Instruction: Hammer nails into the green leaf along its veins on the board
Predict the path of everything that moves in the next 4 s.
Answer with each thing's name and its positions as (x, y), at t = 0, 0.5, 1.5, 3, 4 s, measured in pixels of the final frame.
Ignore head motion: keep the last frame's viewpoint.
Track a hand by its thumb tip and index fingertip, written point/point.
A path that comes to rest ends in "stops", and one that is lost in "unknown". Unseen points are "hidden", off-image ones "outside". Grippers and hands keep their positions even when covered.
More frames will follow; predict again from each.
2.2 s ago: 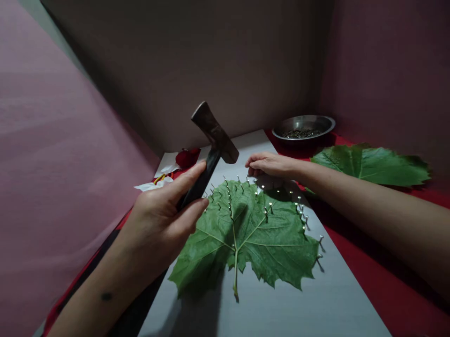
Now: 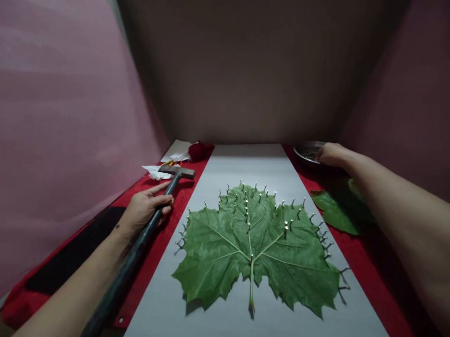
hammer with dark handle: (161, 208) (162, 216) stops
small steel nail: hidden hidden (306, 150) (252, 206) (254, 205)
right hand: (316, 161)/(316, 163) (313, 163)/(314, 162) (308, 151)/(307, 150) (257, 204)/(255, 205) (259, 204)/(255, 207)

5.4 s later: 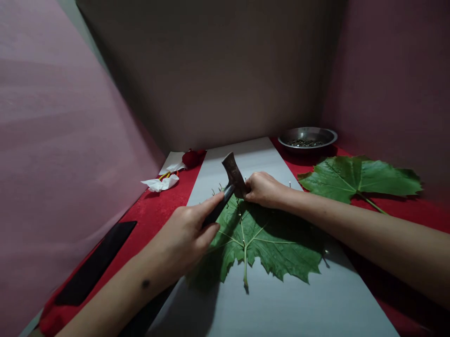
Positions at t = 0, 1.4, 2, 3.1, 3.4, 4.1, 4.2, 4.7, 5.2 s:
hammer with dark handle: (210, 217) (210, 217) (206, 206) (212, 197) (227, 208) (207, 212) (193, 208) (157, 222) (177, 221)
left hand: (219, 223)/(227, 191) (216, 222)/(225, 190) (218, 215)/(218, 180) (226, 204)/(226, 175) (240, 209)/(245, 186) (222, 220)/(220, 189) (208, 215)/(205, 182) (173, 208)/(167, 190) (196, 227)/(207, 192)
right hand: (249, 197)/(246, 199) (260, 203)/(256, 208) (272, 184)/(268, 191) (275, 181)/(270, 187) (274, 181)/(270, 187) (276, 180)/(271, 186) (277, 178)/(272, 185) (292, 158)/(285, 159) (306, 147)/(303, 147)

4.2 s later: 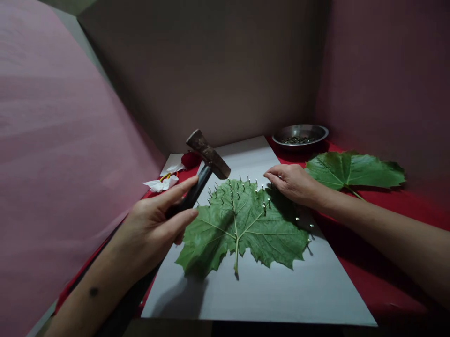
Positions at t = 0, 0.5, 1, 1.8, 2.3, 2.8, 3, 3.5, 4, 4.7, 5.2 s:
hammer with dark handle: (185, 203) (156, 219) (171, 216) (181, 204) (162, 218) (169, 221) (167, 220) (166, 227) stops
small steel nail: hidden hidden hidden hidden hidden hidden (295, 134) (270, 152) (247, 181) (248, 187) (247, 187)
left hand: (198, 209)/(197, 180) (170, 206)/(165, 190) (189, 221)/(198, 189) (195, 209)/(192, 181) (176, 203)/(173, 188) (178, 205)/(175, 192) (175, 204)/(173, 191) (174, 204)/(174, 195) (174, 204)/(176, 196) stops
right hand: (267, 175)/(263, 181) (281, 155)/(276, 156) (296, 144)/(295, 144) (297, 141)/(294, 142) (298, 143)/(295, 145) (288, 134)/(292, 135) (298, 133)/(296, 136) (267, 146)/(270, 147) (246, 183)/(246, 178) (248, 187)/(249, 187) (247, 188)/(250, 188)

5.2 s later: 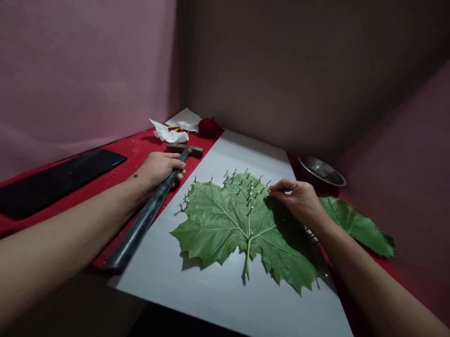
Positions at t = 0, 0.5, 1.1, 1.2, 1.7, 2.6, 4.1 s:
hammer with dark handle: (165, 186) (166, 186) (167, 186) (166, 185) (167, 185) (226, 181) (243, 205)
left hand: (188, 165)/(189, 161) (190, 160)/(189, 160) (190, 160)/(190, 161) (190, 160)/(190, 160) (190, 159)/(190, 159) (238, 190)/(251, 163) (250, 212)/(268, 192)
right hand: (272, 192)/(271, 194) (272, 193)/(271, 194) (273, 193)/(270, 193) (274, 192)/(270, 192) (273, 193)/(270, 193) (276, 193)/(276, 165) (276, 190)/(274, 173)

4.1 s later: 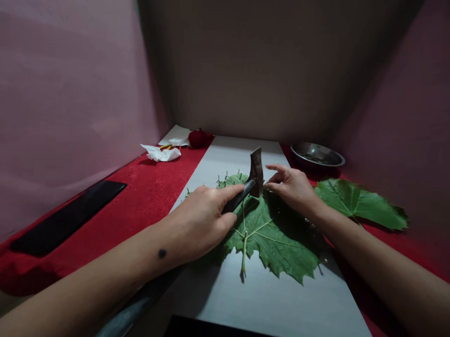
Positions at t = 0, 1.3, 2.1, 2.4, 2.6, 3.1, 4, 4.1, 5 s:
hammer with dark handle: (229, 207) (239, 194) (240, 193) (240, 190) (237, 191) (238, 192) (255, 195) (257, 187) (253, 183)
left hand: (235, 212)/(252, 189) (248, 200)/(262, 183) (251, 200)/(265, 182) (249, 194)/(265, 173) (247, 196)/(258, 174) (245, 198)/(257, 177) (265, 199)/(276, 185) (269, 192)/(280, 179) (268, 190)/(272, 168)
right hand: (268, 185)/(263, 168) (266, 187)/(259, 161) (269, 188)/(258, 166) (269, 188)/(258, 169) (275, 182)/(266, 175) (267, 201)/(258, 195) (267, 203)/(259, 194) (267, 203)/(259, 194) (290, 185)/(277, 185)

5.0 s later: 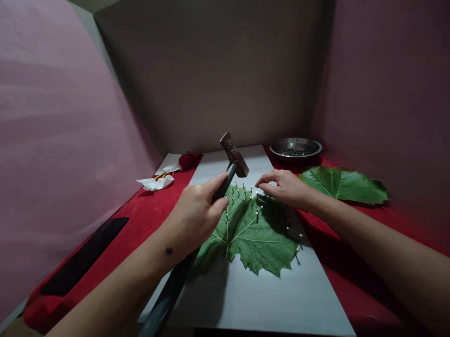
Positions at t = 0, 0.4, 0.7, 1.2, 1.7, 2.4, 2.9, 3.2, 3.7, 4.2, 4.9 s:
hammer with dark handle: (217, 196) (211, 189) (215, 204) (217, 201) (214, 201) (163, 197) (159, 210) (157, 215) (156, 218) stops
small steel nail: hidden hidden hidden hidden hidden hidden hidden hidden (292, 137) (243, 188) (238, 204)
left hand: (228, 199)/(234, 178) (223, 193)/(226, 166) (225, 208)/(235, 187) (228, 204)/(230, 181) (225, 205)/(227, 180) (175, 196)/(174, 174) unknown
right hand: (263, 187)/(254, 189) (264, 198)/(251, 198) (265, 199)/(254, 204) (265, 200)/(253, 201) (265, 200)/(254, 203) (270, 188)/(260, 193) (288, 153)/(290, 151) (287, 155)/(290, 153) (293, 138)/(290, 136) (243, 186)/(246, 183) (240, 204)/(239, 206)

